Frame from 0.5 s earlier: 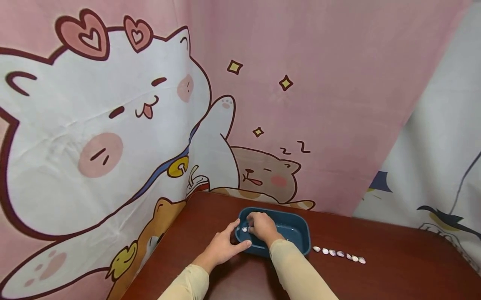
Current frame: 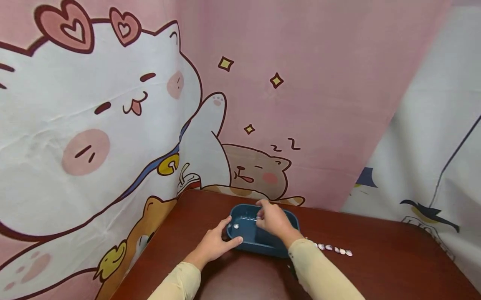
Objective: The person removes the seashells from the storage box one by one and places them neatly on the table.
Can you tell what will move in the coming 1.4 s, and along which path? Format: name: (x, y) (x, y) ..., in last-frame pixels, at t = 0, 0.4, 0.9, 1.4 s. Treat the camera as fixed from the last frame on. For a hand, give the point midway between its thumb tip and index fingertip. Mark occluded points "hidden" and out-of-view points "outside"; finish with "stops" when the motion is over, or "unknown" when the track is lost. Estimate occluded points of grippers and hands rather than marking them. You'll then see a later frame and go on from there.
small purple-gray seashell: (259, 218) (357, 252) stops
right hand: (265, 213) (358, 244) (356, 243) (251, 223)

